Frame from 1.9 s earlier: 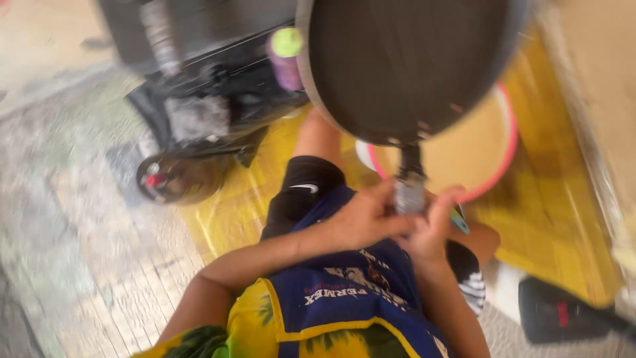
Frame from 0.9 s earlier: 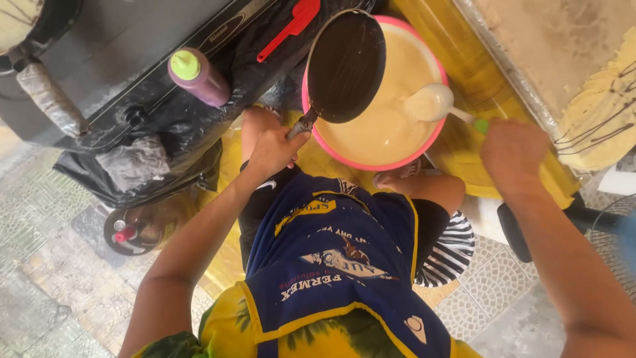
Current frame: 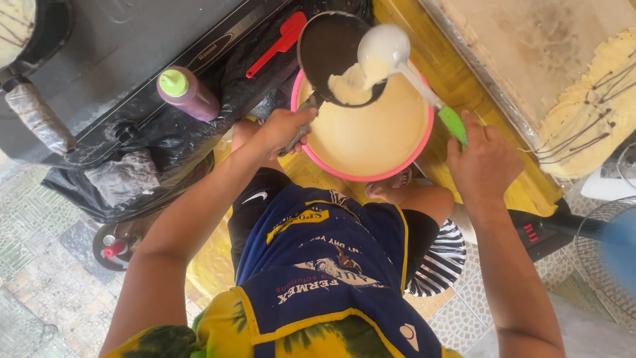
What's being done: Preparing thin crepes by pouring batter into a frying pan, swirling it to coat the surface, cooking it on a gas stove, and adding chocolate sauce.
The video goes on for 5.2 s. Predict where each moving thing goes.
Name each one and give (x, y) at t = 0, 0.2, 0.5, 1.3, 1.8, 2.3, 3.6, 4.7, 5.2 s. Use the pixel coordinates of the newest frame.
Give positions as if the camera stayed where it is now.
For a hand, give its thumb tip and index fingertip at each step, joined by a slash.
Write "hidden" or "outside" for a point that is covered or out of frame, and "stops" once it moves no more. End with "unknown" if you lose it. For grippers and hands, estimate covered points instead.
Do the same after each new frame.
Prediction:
black frying pan with wrapped handle: (340, 60) (346, 68) (357, 51) (394, 94) (388, 90) (354, 77) (339, 115) outside outside
black frying pan with wrapped handle: (15, 32) (15, 32) (15, 32) (15, 32) (15, 32) (15, 32) (15, 32) (396, 22) outside
ladle with green handle: (417, 82) (422, 77) (419, 91) (436, 95) (449, 101) (403, 155) hidden (404, 178) (404, 178)
left hand: (314, 110)/(310, 133) (311, 127)/(313, 148) (337, 131)/(337, 147) (345, 149)/(335, 163) (337, 149)/(327, 162) (291, 123)/(278, 122) (283, 128)/(279, 147) (18, 85)/(47, 100) unknown
right hand: (462, 138)/(467, 113) (468, 133)/(471, 107) (468, 149)/(470, 122) (456, 149)/(472, 133) (469, 156)/(486, 144) (429, 183)/(430, 169) (89, 133)/(106, 133) (445, 149)/(412, 129) (594, 154)/(595, 155)

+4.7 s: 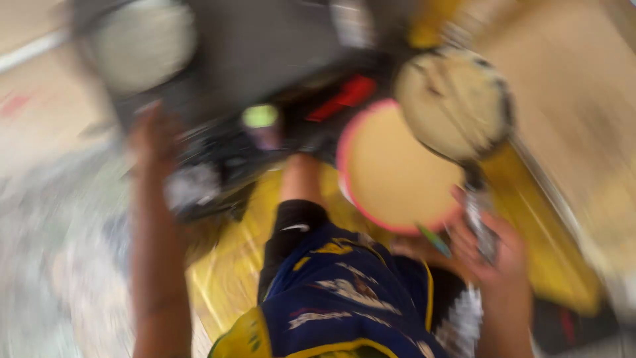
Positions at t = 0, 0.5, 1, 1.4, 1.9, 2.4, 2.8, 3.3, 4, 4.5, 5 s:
black frying pan with wrapped handle: (453, 104) outside outside (635, 135) (247, 74) (190, 91) (296, 98) (437, 187) (410, 131) (179, 97) (354, 113)
ladle with green handle: (432, 239) (432, 239) (432, 239) (432, 239) (432, 239) (432, 239) (432, 239) (432, 239) (432, 239) (432, 239) (422, 222)
purple squeeze bottle with green cap: (262, 126) (262, 126) (262, 126) (262, 126) (264, 122) (266, 117) (412, 153) (483, 202) (493, 159) (270, 127) (269, 124)
right hand: (485, 214)/(456, 192) outside outside (594, 186)/(607, 187) (335, 152)/(320, 168) (253, 138)/(274, 110) (394, 161)/(419, 131) (451, 213)/(487, 201) (475, 162)/(500, 137) (260, 143)/(279, 112) (409, 216)/(423, 201)

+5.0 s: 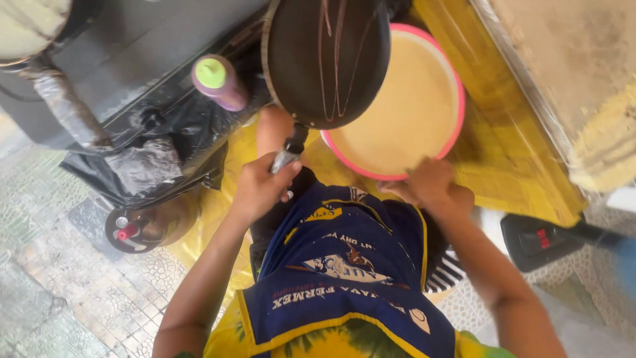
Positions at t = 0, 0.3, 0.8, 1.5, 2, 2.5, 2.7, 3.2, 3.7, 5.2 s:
black frying pan with wrapped handle: (326, 58) (384, 91) (384, 89) (415, 98) (406, 73) (450, 50) (450, 101) (468, 108) (468, 95) (384, 79)
ladle with green handle: (409, 173) (428, 154) (466, 147) (445, 121) (470, 77) (453, 104) (452, 107) (492, 103) (469, 125) (418, 175)
left hand: (298, 163)/(290, 179) (335, 161)/(317, 176) (331, 151)/(307, 163) (363, 138)/(349, 153) (348, 134)/(347, 152) (393, 134)/(388, 150) (397, 134)/(386, 154) (392, 162)/(378, 170) (392, 154)/(378, 165) (342, 139)/(328, 151)
right hand: (398, 171)/(411, 152) (442, 168)/(445, 168) (521, 181)/(523, 186) (510, 183)/(516, 161) (538, 160)/(548, 133) (525, 188)/(533, 162) (511, 180)/(516, 160) (530, 177)/(545, 163) (526, 202)/(534, 188) (417, 176)/(427, 170)

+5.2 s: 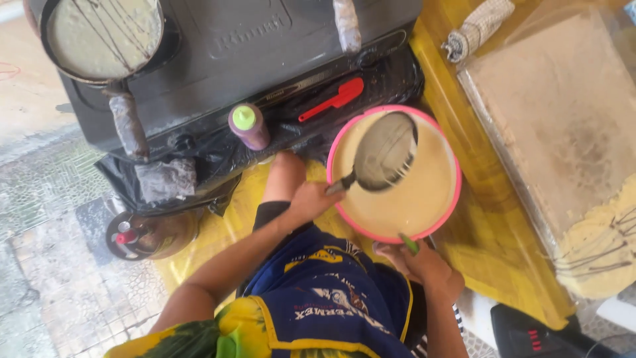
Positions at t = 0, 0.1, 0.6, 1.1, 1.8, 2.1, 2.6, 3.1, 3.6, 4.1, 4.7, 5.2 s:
black frying pan with wrapped handle: (385, 151) (383, 154) (381, 153) outside outside (340, 40) (340, 40) (340, 40) (340, 40) (340, 40) hidden hidden
black frying pan with wrapped handle: (346, 22) (346, 22) outside outside outside outside outside (625, 151) (128, 87) (218, 104) (528, 326) (437, 203)
ladle with green handle: (408, 243) (407, 242) (419, 253) stops
purple squeeze bottle with green cap: (249, 126) (249, 126) (249, 126) (249, 126) (249, 126) (249, 126) (249, 126) (249, 126) (249, 126) (350, 129) outside (474, 291)
left hand: (342, 193)/(328, 201) (343, 196)/(331, 209) (348, 207)/(342, 215) (330, 15)/(335, 36) (324, 0)/(333, 15) (327, 53)/(292, 106) (384, 164)/(345, 186) (428, 222)/(419, 202) (227, 208)/(215, 212) (228, 218)/(219, 223) (437, 292)/(429, 281) (379, 250)/(356, 254)
right hand: (402, 241)/(414, 238) (408, 230)/(422, 230) (350, 0)/(340, 24) (535, 39)/(496, 21) (606, 287)/(592, 268) (616, 294)/outside (616, 289)/outside (590, 193)/(597, 200) (279, 153)/(295, 133) (319, 140)/(361, 118) outside (440, 286)/(470, 268)

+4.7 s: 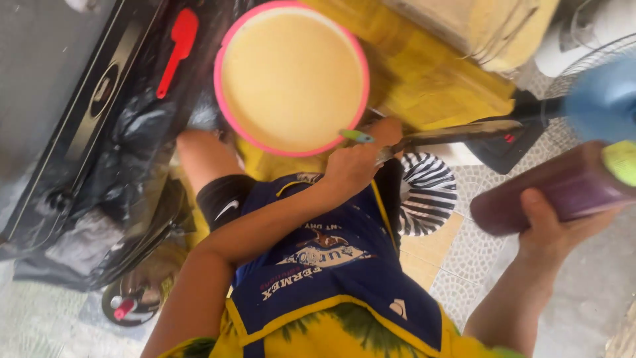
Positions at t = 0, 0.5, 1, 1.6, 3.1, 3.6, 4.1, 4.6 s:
black frying pan with wrapped handle: (467, 131) (317, 83) (290, 91) (56, 70) (240, 67) (247, 60) (218, 46) (234, 26)
ladle with green handle: (356, 136) (356, 136) (356, 136) (356, 136) (364, 74) (340, 79) (304, 23) (303, 40)
purple squeeze bottle with green cap: (552, 189) (392, 138) (374, 100) (234, 57) (111, 120) stops
left hand: (380, 161)/(368, 157) (297, 165)/(282, 184) (280, 172)/(275, 181) (147, 191)/(149, 198) (235, 147)/(221, 163) (237, 122)/(228, 142) (221, 111)/(224, 138) (259, 126)/(260, 137)
right hand: (535, 190)/(612, 161) (358, 156)/(380, 120) (342, 114)/(370, 83) (224, 96)/(223, 49) (413, 80)/(413, 83) (403, 101)/(397, 83) (386, 69)/(370, 37) (400, 85)/(376, 54)

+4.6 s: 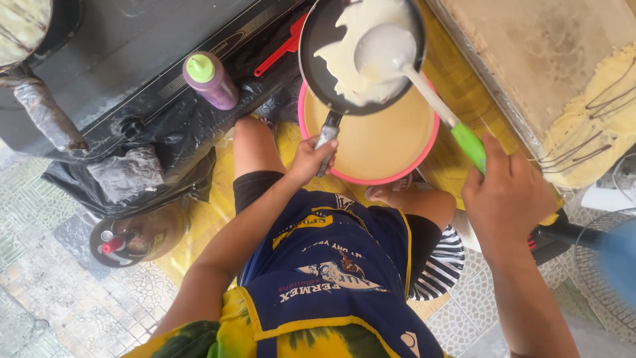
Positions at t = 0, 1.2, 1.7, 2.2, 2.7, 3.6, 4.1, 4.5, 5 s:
black frying pan with wrapped handle: (362, 52) (409, 99) (405, 113) (384, 77) (387, 82) (326, 91) (313, 86) (303, 83) (292, 79)
ladle with green handle: (425, 93) (452, 101) (463, 91) (413, 162) (399, 180) (342, 193) (310, 201) stops
left hand: (337, 142)/(331, 152) (355, 170)/(343, 180) (343, 170)/(333, 181) (312, 137)/(290, 133) (314, 138)/(298, 132) (264, 181)/(309, 187) (294, 192)/(307, 164) (254, 177)/(252, 156) (100, 132)/(138, 141)
right hand: (493, 169)/(488, 135) (497, 178)/(502, 145) (485, 165)/(502, 141) (440, 196)/(441, 180) (411, 197)/(412, 185) (335, 180)/(333, 183) unknown

